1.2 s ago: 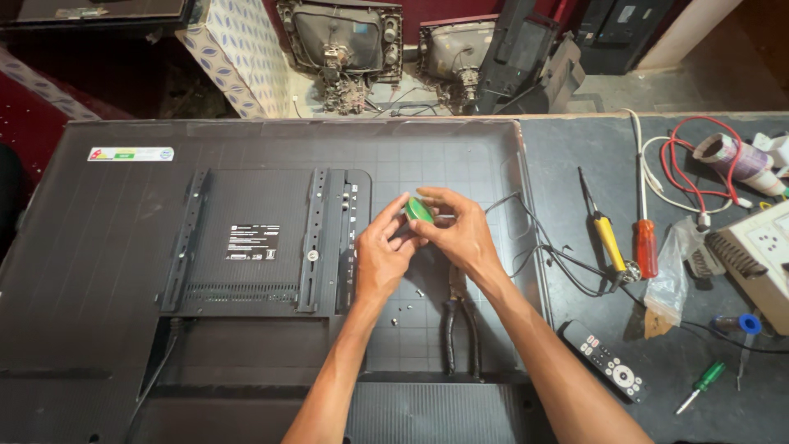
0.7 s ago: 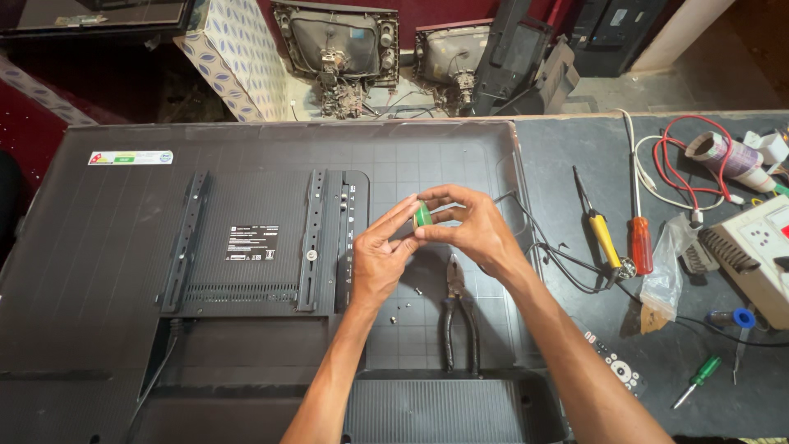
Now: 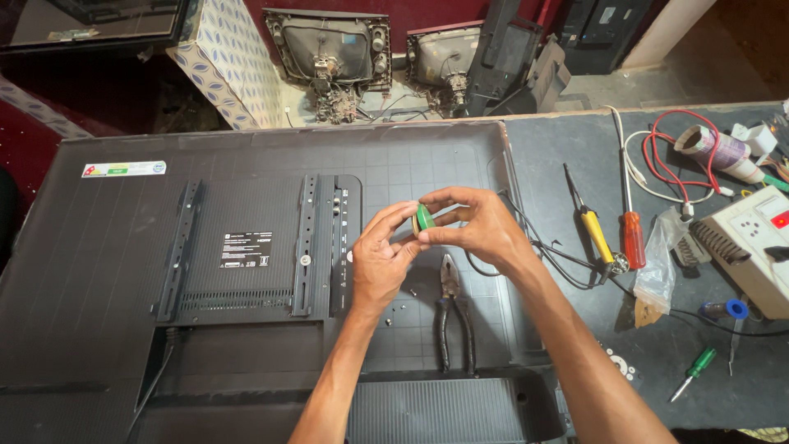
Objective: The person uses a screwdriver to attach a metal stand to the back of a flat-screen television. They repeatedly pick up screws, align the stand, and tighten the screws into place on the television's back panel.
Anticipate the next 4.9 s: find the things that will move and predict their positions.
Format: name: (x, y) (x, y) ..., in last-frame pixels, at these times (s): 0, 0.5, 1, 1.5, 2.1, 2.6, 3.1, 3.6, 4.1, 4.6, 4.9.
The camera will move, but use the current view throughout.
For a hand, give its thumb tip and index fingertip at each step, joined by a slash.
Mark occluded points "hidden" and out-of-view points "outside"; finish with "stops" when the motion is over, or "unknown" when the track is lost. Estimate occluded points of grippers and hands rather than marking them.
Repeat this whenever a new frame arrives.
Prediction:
small round green and yellow tin: (423, 218) (428, 218) (428, 218) (434, 233) (592, 299) (622, 318) stops
bunch of small screws: (399, 308) (399, 308) (399, 308) (399, 308) (399, 308) (399, 308) (421, 301) (445, 293) (470, 315) hidden hidden
left hand: (423, 239)/(415, 205) (427, 237)/(418, 204) (429, 236)/(421, 203) (437, 246)/(435, 218) (395, 331)/(392, 290) (389, 312)/(398, 294) (378, 312)/(387, 305) (393, 313)/(401, 303) (397, 299)/(401, 284) (516, 319)/(533, 304) (452, 299)/(435, 268)
right hand: (423, 240)/(423, 203) (427, 241)/(428, 201) (428, 242)/(428, 202) (435, 249)/(430, 219) (575, 310)/(589, 282) (531, 304)/(532, 283) (407, 316)/(402, 312) (448, 278)/(434, 277) (469, 296)/(454, 292) (539, 290)/(524, 282) (621, 250)/(611, 245)

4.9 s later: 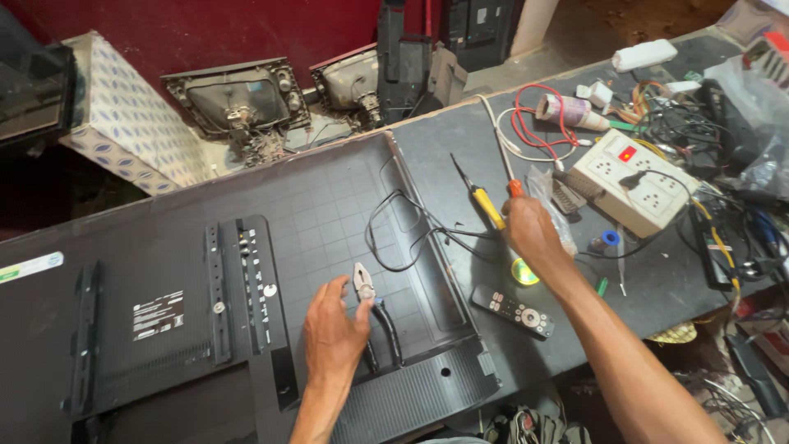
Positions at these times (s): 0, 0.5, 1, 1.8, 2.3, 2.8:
black-handled pliers: (372, 308) (373, 306) (364, 308) (557, 319) (654, 293) (692, 377)
black soldering iron cord: (413, 232) (413, 232) (411, 230) (440, 269) stops
left hand: (370, 300)/(349, 275) (393, 314)/(354, 285) (368, 309)/(355, 297) (543, 349)/(532, 300) (462, 332)/(471, 314) (484, 375)/(490, 361)
right hand: (509, 213)/(502, 211) (487, 216)/(481, 207) (435, 254)/(423, 246) (559, 310)/(545, 303) (646, 286)/(656, 281) (671, 367)/(683, 345)

